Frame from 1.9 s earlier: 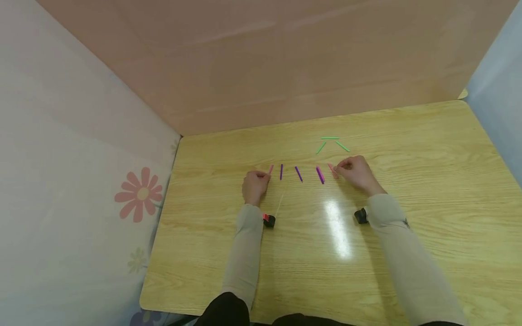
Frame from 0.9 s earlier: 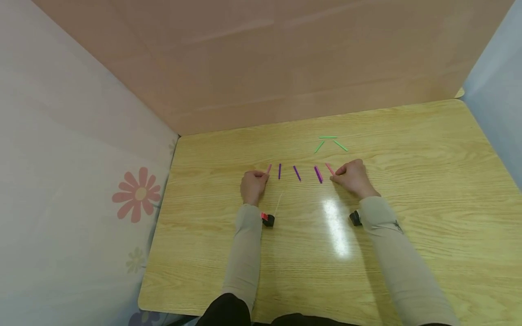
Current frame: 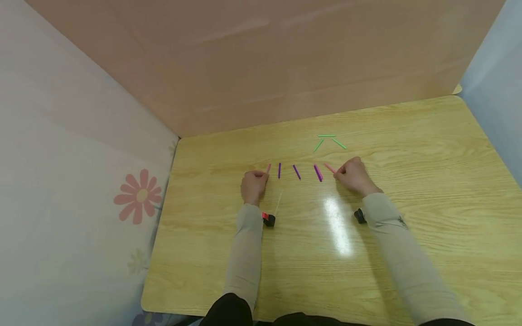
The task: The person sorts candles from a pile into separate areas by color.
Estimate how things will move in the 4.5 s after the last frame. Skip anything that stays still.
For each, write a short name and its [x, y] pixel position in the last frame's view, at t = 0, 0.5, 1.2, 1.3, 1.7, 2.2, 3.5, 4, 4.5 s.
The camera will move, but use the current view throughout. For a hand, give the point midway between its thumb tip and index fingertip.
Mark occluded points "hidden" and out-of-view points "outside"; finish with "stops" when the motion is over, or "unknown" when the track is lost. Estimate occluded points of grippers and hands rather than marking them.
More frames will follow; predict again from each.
pink candle: [331, 168] [337, 168] [362, 165] stops
right hand: [342, 178] [352, 174] [376, 169] stops

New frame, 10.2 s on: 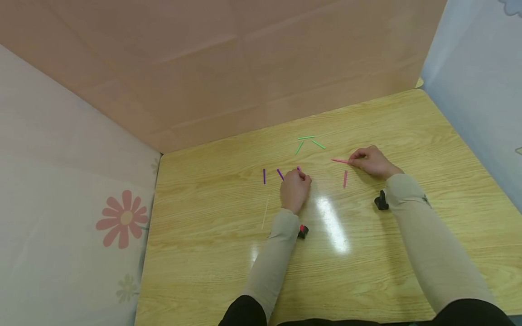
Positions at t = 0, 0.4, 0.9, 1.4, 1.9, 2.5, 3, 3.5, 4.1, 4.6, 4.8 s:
pink candle: [300, 170] [299, 170] [302, 170] [306, 171] [308, 172] [311, 172] [321, 173] [325, 175] [329, 174] stops
left hand: [312, 179] [309, 180] [309, 182] [310, 184] [309, 185] [314, 181] [322, 182] [325, 183] [329, 184] stops

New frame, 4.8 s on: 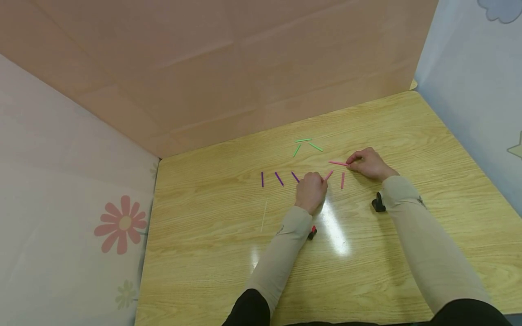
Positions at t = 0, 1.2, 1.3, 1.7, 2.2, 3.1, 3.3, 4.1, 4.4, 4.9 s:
left hand: [329, 188] [329, 188] [329, 188] [328, 189] [329, 189] [281, 179] [270, 182] stops

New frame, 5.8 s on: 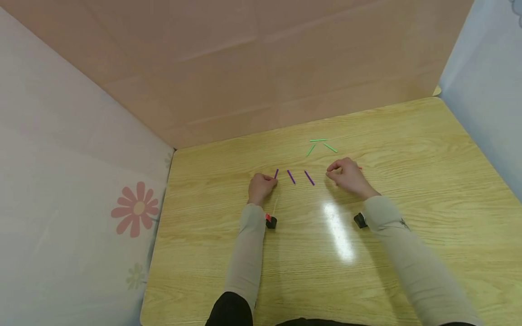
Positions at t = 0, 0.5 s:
right hand: [333, 174] [321, 181]

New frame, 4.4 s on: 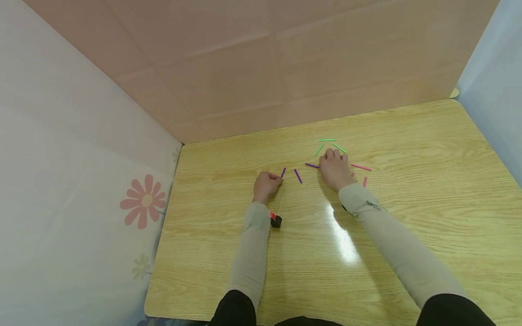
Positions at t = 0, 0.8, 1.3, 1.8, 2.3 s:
right hand: [327, 166] [326, 164] [326, 164] [327, 163] [319, 158]

